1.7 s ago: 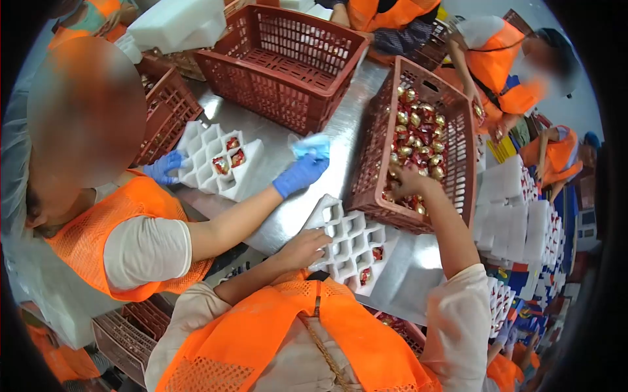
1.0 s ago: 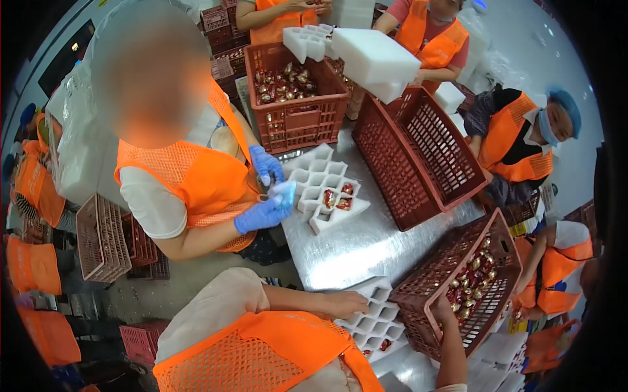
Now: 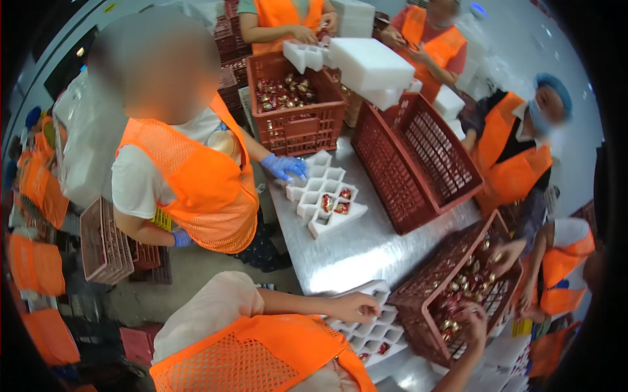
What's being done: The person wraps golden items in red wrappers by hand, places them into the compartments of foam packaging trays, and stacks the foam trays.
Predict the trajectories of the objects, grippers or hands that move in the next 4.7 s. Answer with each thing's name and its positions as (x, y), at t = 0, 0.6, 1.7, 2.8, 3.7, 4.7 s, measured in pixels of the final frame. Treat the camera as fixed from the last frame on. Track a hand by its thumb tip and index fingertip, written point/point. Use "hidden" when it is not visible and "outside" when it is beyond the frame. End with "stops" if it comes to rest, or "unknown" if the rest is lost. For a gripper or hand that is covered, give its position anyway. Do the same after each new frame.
golden egg in red wrapper: hidden (391, 351) (402, 338) hidden (390, 334) (390, 334)
golden egg in red wrapper: hidden (369, 347) (356, 323) (375, 319) (363, 357) (370, 338)
left hand: (370, 322)/(377, 318) (386, 341)/(393, 334) (369, 325)/(374, 324) (368, 316)/(389, 312) (358, 351)/(361, 344) (365, 326)/(380, 320)
right hand: (465, 314)/(466, 305) (380, 359)/(406, 353) (395, 343)/(407, 340) (385, 334)/(390, 330) (355, 358)/(367, 360) (366, 338)/(376, 339)

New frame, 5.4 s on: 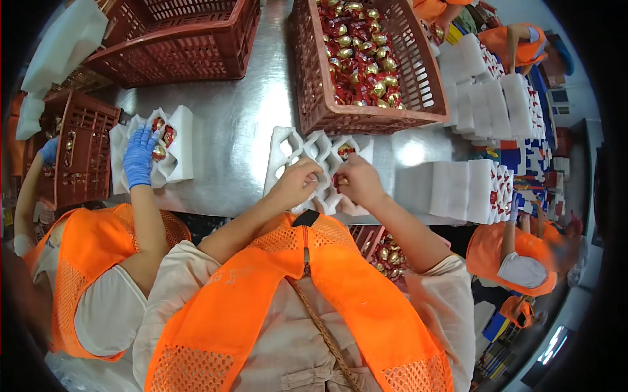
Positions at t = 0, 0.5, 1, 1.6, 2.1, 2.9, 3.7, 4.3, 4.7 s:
golden egg in red wrapper: hidden hidden hidden hidden hidden (351, 146) (343, 160) (328, 155) (329, 158)
left hand: (314, 182)/(320, 175) (313, 183)/(319, 176) (314, 178)/(319, 172) (315, 177)/(319, 172) (317, 178)/(321, 173) (333, 156)/(344, 138) (328, 160)/(333, 152) (300, 166)/(298, 142) (287, 173)/(289, 164)
right hand: (344, 182)/(344, 179) (339, 184)/(342, 175) (342, 184)/(339, 180) (348, 191)/(344, 185) (386, 90)/(376, 80) (348, 194)/(354, 187) (346, 171)/(352, 157) (329, 166)/(330, 153) (324, 159)/(321, 154)

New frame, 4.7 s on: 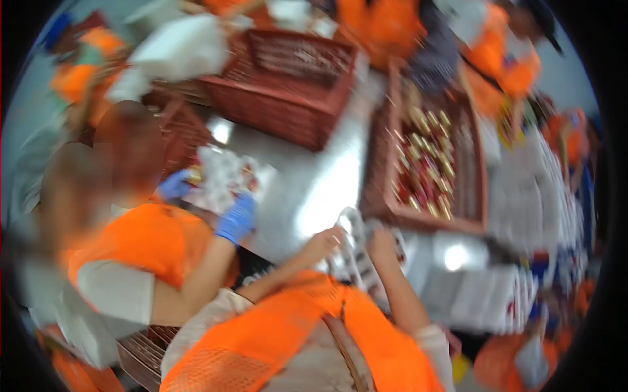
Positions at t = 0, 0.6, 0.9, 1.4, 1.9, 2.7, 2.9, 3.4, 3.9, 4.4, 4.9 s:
golden egg in red wrapper: hidden hidden hidden hidden (401, 251) (371, 258) (371, 262) (377, 235) (372, 230) stops
left hand: (338, 244)/(342, 237) (342, 248)/(344, 240) (340, 244)/(345, 238) (338, 247)/(342, 240) (389, 259)/(397, 237) (360, 252)/(362, 244) (358, 251)/(368, 243) (365, 235)/(373, 217) (341, 228)/(351, 217) (343, 233)/(351, 224) (342, 238)/(349, 228)
right hand: (372, 241)/(371, 236) (377, 259)/(379, 257) (457, 169)/(456, 166) (425, 183)/(426, 164) (387, 262)/(413, 248) (368, 271)/(384, 257) (367, 273)/(382, 262) (374, 244)/(382, 235) (369, 235)/(376, 225) (369, 237)/(369, 236) (411, 200)/(414, 196)

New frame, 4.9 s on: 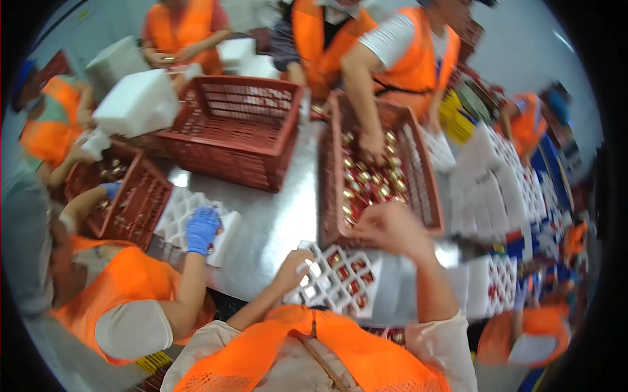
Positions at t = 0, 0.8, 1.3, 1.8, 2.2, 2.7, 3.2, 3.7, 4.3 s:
golden egg in red wrapper: hidden hidden (357, 299) (330, 299) (318, 290) (319, 293) (309, 298) (302, 295) (303, 277)
left hand: (307, 269)/(312, 260) (307, 278)/(310, 269) (349, 309)/(353, 284) (318, 292)/(320, 277) (316, 279)/(320, 273) (319, 291)/(319, 273) (315, 298)/(315, 290) (311, 301)/(309, 288) (305, 275)/(297, 262)
right hand: (360, 226)/(363, 222) (380, 175)/(379, 160) (347, 316)/(366, 288) (321, 307)/(335, 285) (324, 292)/(337, 280) (337, 291)/(334, 286) (336, 300)/(331, 297) (314, 290)/(314, 283) (307, 289)/(306, 271)

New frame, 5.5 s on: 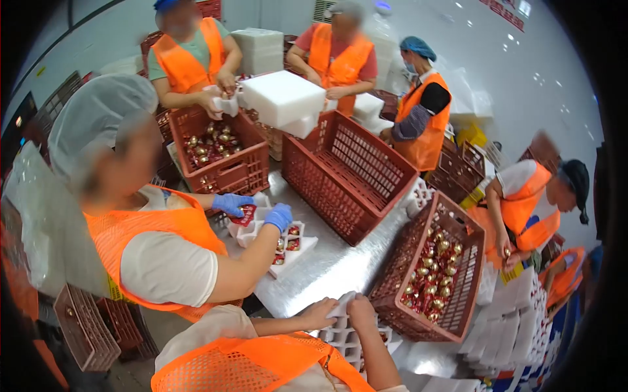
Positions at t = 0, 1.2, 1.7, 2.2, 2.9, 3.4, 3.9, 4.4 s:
golden egg in red wrapper: hidden hidden (403, 313) (359, 341) (362, 339) (349, 338) stops
left hand: (335, 319)/(336, 304) (334, 326)/(344, 304) (365, 319)/(373, 306) (354, 341)/(361, 337) (351, 329)/(358, 324) (336, 321)/(340, 319) (335, 317)/(342, 317) (336, 316)/(341, 315)
right hand: (353, 307)/(352, 307) (405, 311)/(407, 292) (391, 320)/(412, 305) (351, 347)/(368, 339) (356, 340)/(362, 336) (347, 341)/(352, 335) (348, 340)/(349, 336) (396, 292)/(396, 281)

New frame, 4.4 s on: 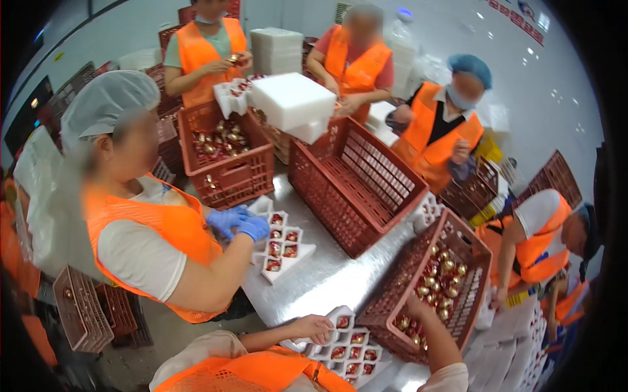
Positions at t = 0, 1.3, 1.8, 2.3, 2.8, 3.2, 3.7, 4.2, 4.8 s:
golden egg in red wrapper: hidden (338, 380) (332, 388) (299, 389) (296, 371) (308, 366) (312, 365) (327, 357) (344, 347)
left hand: (325, 329)/(332, 329) (332, 371)/(343, 361) (325, 376)/(329, 374) (291, 375)/(297, 374) (291, 365)/(292, 363) (298, 362)/(305, 355) (300, 357)/(307, 348) (323, 328)/(329, 322) (336, 333)/(337, 330)
right hand: (393, 310)/(394, 299) (335, 385)/(355, 378) outside/(346, 378) (296, 391)/(301, 382) (280, 382)/(284, 372) (298, 365)/(312, 358) (323, 361)/(321, 358) (329, 334)/(332, 332) (339, 352)/(343, 340)

